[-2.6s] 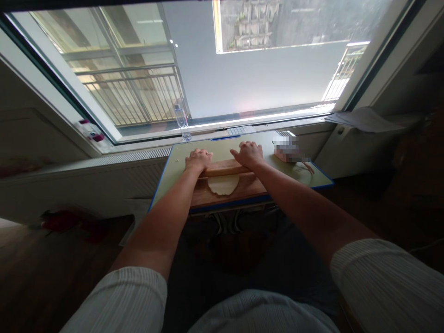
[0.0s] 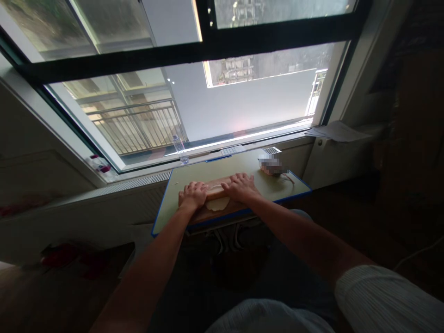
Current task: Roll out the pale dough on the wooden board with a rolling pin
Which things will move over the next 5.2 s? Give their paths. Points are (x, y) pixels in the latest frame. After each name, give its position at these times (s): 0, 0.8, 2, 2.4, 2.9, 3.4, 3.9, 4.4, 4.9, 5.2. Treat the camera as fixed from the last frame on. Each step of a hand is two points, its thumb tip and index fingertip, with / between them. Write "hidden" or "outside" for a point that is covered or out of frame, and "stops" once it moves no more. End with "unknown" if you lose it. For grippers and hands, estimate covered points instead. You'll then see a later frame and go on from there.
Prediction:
left hand: (206, 186)/(205, 185) (205, 183)/(204, 179) (204, 184)/(205, 185) (205, 194)/(201, 187) (206, 183)/(203, 178) (209, 182)/(205, 179) (209, 186)/(207, 183) (207, 195)/(205, 188) (206, 194)/(205, 187) (208, 187)/(205, 182)

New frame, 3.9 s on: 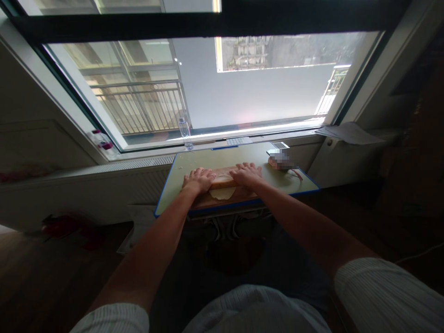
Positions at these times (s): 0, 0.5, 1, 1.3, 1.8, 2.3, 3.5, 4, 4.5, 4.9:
wooden rolling pin: (223, 184) (223, 190) (224, 189) (222, 185) (221, 179) (222, 182) (222, 192) (222, 185) (220, 179) (220, 176)
left hand: (214, 174)/(211, 171) (212, 183)/(210, 175) (211, 181)/(210, 174) (213, 174)/(210, 170) (210, 166)/(208, 165) (214, 170)/(211, 169) (210, 184)/(210, 176) (212, 174)/(210, 170) (210, 163)/(208, 164) (207, 155)/(204, 157)
right hand: (231, 170)/(235, 167) (236, 180)/(237, 172) (236, 178)/(237, 172) (234, 174)/(234, 170) (231, 166)/(237, 162) (230, 170)/(236, 166) (232, 181)/(239, 173) (231, 173)/(232, 169) (227, 164)/(234, 161) (227, 158)/(234, 157)

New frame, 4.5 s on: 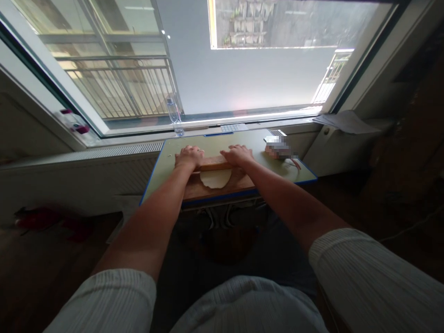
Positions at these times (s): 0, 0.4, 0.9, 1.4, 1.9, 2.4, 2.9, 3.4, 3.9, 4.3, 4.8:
wooden rolling pin: (214, 167) (213, 164) (214, 168) (214, 172) (214, 178) (216, 186) (215, 178) (215, 172) (213, 171) (217, 180) (218, 178)
left hand: (202, 150)/(201, 151) (199, 141)/(196, 144) (206, 154)/(203, 152) (206, 160)/(202, 156) (203, 169)/(201, 161) (202, 186)/(200, 171) (205, 172)/(203, 163) (201, 162)/(203, 155) (203, 168)/(205, 157) (209, 168)/(210, 160) (209, 166)/(206, 162)

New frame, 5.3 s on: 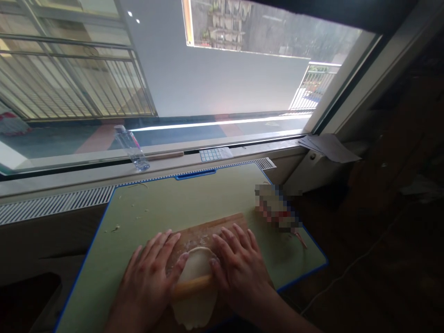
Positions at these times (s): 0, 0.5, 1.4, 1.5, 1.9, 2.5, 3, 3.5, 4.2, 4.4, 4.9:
wooden rolling pin: (192, 286) (196, 272) (194, 265) (194, 264) (193, 251) (193, 236) (197, 259) (197, 255) (195, 238) (196, 240) (198, 266)
left hand: (182, 256)/(179, 235) (183, 241)/(179, 229) (175, 254)/(174, 235) (177, 251)/(176, 232) (178, 233)/(179, 221) (177, 215)/(175, 214) (179, 245)/(176, 228) (181, 244)/(179, 225) (181, 218)/(179, 207) (181, 219)/(178, 208) (179, 258)/(178, 236)
right hand: (214, 260)/(211, 237) (212, 244)/(214, 223) (206, 253)/(213, 232) (206, 251)/(212, 231) (206, 235)/(210, 217) (202, 216)/(208, 200) (210, 245)/(215, 223) (203, 236)/(210, 215) (203, 207)/(211, 203) (204, 208)/(211, 205) (210, 247)/(219, 224)

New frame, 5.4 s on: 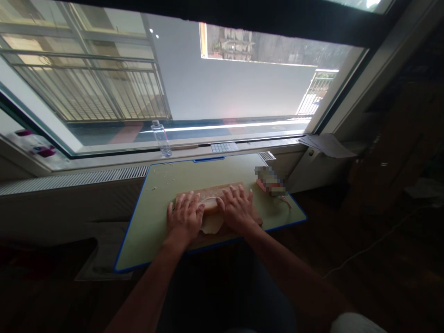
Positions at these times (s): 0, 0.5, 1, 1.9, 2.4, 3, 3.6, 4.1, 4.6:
wooden rolling pin: (212, 210) (209, 201) (209, 197) (212, 213) (210, 214) (210, 205) (210, 206) (210, 216) (211, 215)
left hand: (201, 205)/(199, 194) (202, 187)/(199, 181) (202, 181)/(200, 178) (202, 210)/(198, 198) (199, 201)/(197, 191) (200, 188)/(197, 183) (200, 189)/(198, 184) (201, 206)/(198, 197) (202, 204)/(199, 196)
right hand: (218, 198)/(223, 190) (213, 184)/(219, 178) (214, 178)/(219, 175) (220, 204)/(223, 194) (218, 199)/(220, 188) (213, 187)/(219, 179) (214, 188)/(220, 181) (219, 205)/(224, 192) (218, 204)/(222, 195)

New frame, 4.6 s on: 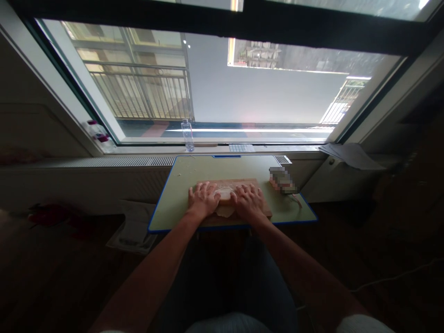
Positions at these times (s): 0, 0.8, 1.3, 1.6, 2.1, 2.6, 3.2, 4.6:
wooden rolling pin: (225, 203) (224, 193) (225, 192) (224, 197) (224, 202) (224, 194) (224, 189) (224, 206)
left hand: (218, 192)/(216, 185) (218, 177)/(215, 173) (217, 176)/(215, 174) (218, 183)/(215, 179) (216, 193)/(215, 186) (218, 179)/(215, 175) (217, 168)/(214, 168) (216, 198)/(216, 185)
right hand: (233, 193)/(236, 187) (229, 176)/(235, 172) (230, 177)/(236, 174) (231, 184)/(237, 178) (232, 194)/(238, 187) (232, 179)/(235, 175) (232, 167)/(236, 167) (233, 191)/(237, 184)

